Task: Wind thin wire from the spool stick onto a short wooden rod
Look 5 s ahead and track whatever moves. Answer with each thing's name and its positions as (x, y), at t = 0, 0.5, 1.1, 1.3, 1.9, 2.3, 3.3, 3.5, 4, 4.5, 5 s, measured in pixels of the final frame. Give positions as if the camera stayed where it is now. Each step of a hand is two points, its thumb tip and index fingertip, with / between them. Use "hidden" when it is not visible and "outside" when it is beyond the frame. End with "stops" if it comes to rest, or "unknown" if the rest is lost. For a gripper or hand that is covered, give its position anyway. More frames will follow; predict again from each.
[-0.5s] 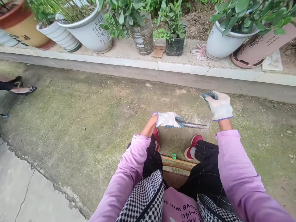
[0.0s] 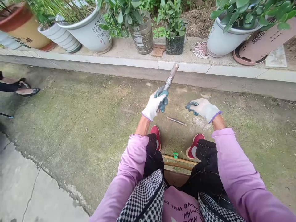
thick wooden stick wound with wire: (168, 85) (178, 101) (179, 107) (182, 97) (182, 95) (190, 88) (179, 120) (185, 95) (191, 100) (182, 115) (195, 88)
left hand: (173, 90)/(169, 91) (172, 107)/(175, 101) (176, 109)/(179, 105) (169, 97)/(173, 93) unknown
right hand: (187, 107)/(186, 110) (201, 93)/(196, 88) (184, 110)/(180, 105) (189, 104)/(186, 98) (186, 103)/(182, 106) (191, 96)/(192, 94) (188, 125)/(187, 118) (191, 107)/(192, 101) (199, 108)/(194, 101) (190, 122)/(187, 116) (196, 102)/(197, 91)

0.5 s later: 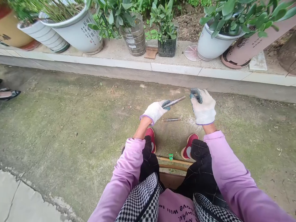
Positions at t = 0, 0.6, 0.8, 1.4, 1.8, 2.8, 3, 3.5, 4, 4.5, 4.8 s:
thick wooden stick wound with wire: (172, 103) (173, 109) (176, 98) (175, 97) (183, 90) (173, 122) (178, 97) (184, 101) (176, 117) (188, 89) (183, 108)
left hand: (166, 108)/(169, 102) (170, 111)/(173, 107) (163, 99)/(167, 95) unknown
right hand: (194, 95)/(189, 90) (178, 112)/(174, 106) (182, 106)/(180, 100) (179, 105)/(176, 108) (184, 98)/(186, 96) (182, 126)/(181, 119) (184, 109)/(185, 103) (192, 109)/(187, 102) (184, 124)/(181, 117) (189, 104)/(189, 92) (193, 113)/(187, 109)

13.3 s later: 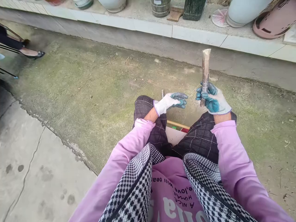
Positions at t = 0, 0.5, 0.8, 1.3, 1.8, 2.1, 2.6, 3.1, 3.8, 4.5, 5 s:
thick wooden stick wound with wire: (205, 78) (206, 76) (203, 79) (198, 82) (191, 86) (192, 83) (192, 85) (192, 84) (193, 84) (191, 85) (188, 86)
left hand: (186, 104)/(184, 98) (188, 100)/(185, 100) (185, 98)/(186, 102) (181, 95)/(180, 96) (180, 95)/(179, 98) (182, 95)/(181, 97) (179, 102)/(182, 103) (179, 97)/(181, 100) (178, 98)/(181, 96) (172, 93)/(175, 93) (179, 103)/(181, 105)
right hand: (198, 97)/(199, 85) (199, 97)/(200, 85) (197, 97)/(196, 86) (195, 97)/(196, 87) (193, 97)/(191, 88) (193, 96)/(192, 87) (192, 96)/(191, 87) (192, 96)/(192, 87) (192, 96)/(192, 87) (192, 97)/(191, 88) (189, 98)/(189, 90)

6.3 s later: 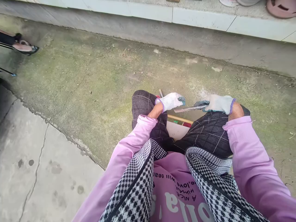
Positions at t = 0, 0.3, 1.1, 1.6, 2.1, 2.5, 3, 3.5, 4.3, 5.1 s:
thick wooden stick wound with wire: (191, 108) (192, 108) (194, 103) (191, 83) (192, 93) (191, 96) (193, 87) (194, 83) (196, 76) (190, 103)

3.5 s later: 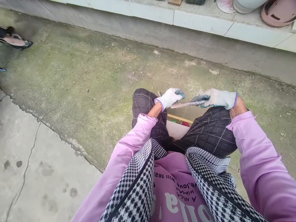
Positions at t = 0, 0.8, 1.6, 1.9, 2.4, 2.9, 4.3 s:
thick wooden stick wound with wire: (193, 84) (195, 77) (189, 103) (191, 84) (191, 88) (187, 104) (188, 106)
left hand: (183, 97)/(182, 98) (186, 97)/(189, 99) (183, 97)/(183, 98) (185, 97)/(186, 99) (183, 98)/(184, 101) (181, 95)/(182, 97) (180, 97)/(180, 97)

